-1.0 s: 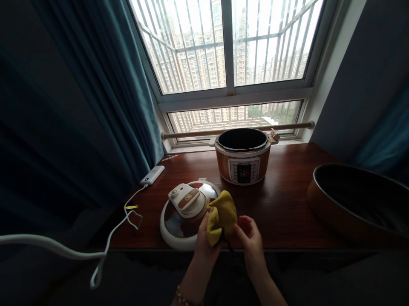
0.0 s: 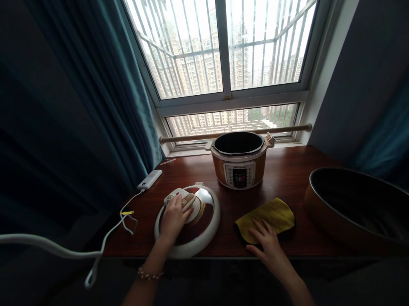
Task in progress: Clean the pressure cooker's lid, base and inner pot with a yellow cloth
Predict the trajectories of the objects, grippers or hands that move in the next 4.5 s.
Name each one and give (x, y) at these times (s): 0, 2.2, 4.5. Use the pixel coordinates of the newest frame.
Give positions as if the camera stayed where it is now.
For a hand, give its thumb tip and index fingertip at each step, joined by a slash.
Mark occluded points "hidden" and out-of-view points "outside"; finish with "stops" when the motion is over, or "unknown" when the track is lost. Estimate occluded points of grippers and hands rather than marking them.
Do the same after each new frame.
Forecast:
yellow cloth: (266, 220) (266, 139) (293, 136)
round white-rimmed cooker lid: (187, 218) (168, 193) (168, 193)
pressure cooker base with control panel: (239, 161) (238, 161) (247, 175)
left hand: (191, 207)/(182, 196) (210, 233)/(211, 222) (210, 149)/(213, 156)
right hand: (249, 246)/(247, 230) (264, 137)/(265, 135) (297, 126)/(293, 136)

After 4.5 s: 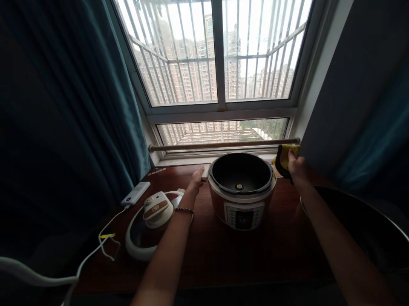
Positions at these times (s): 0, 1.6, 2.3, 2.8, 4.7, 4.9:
yellow cloth: (286, 158) hidden (243, 151) hidden (215, 197) (218, 198)
left hand: (204, 166)/(207, 173) (240, 192)/(239, 194) (237, 191)/(238, 196) (238, 191)/(239, 196) (242, 204)/(241, 184) (242, 207)/(239, 187)

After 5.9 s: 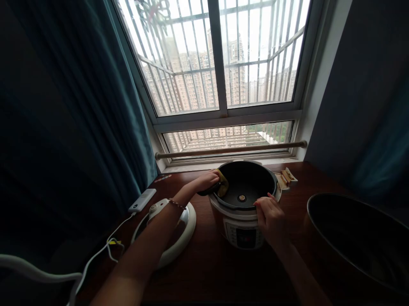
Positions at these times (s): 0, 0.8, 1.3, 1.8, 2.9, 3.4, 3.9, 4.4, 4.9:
yellow cloth: (220, 182) (236, 169) (220, 180) (222, 208) (216, 201) (218, 198) (243, 222) (265, 199) (236, 178)
pressure cooker base with control panel: (244, 203) (243, 203) (244, 204) (242, 203) (242, 204) (240, 200) (236, 196) stops
left hand: (220, 178)/(220, 184) (230, 166)/(231, 167) (223, 183)/(222, 191) (251, 203)/(248, 210) (237, 212)/(240, 205) (229, 219)/(229, 202) (235, 216)/(234, 207) stops
right hand: (258, 205)/(255, 208) (257, 204)/(255, 208) (258, 205)/(255, 208) (258, 206)/(256, 210) (257, 206)/(254, 210) (209, 199)/(222, 209) (230, 201)/(241, 214) (264, 204)/(268, 199) (243, 176)/(241, 181)

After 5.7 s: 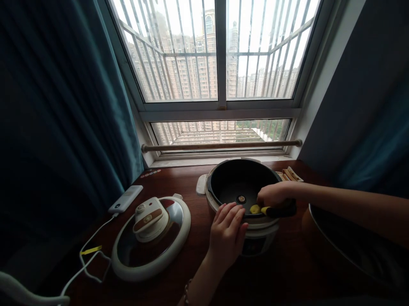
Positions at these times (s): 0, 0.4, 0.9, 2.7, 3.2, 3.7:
yellow cloth: (271, 209) (252, 216) (223, 207) hidden (241, 167) hidden
left hand: (243, 224)/(247, 210) (240, 224)/(236, 199) (255, 201)/(251, 195) (230, 189)/(230, 187) (240, 160)/(243, 159) unknown
right hand: (269, 206)/(265, 210) (235, 204)/(231, 211) (254, 194)/(251, 183) (270, 212)/(264, 212) stops

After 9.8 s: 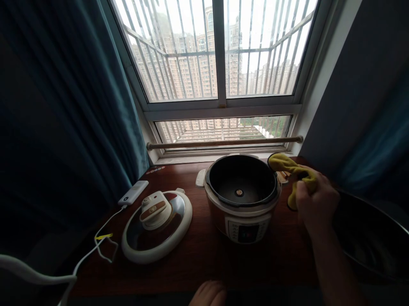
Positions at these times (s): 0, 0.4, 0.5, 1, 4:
yellow cloth: (294, 176) (271, 192) (267, 196) (256, 195) hidden
right hand: (299, 181)/(297, 170) (268, 209)/(271, 194) (261, 215)/(263, 199) (243, 201)/(247, 193) unknown

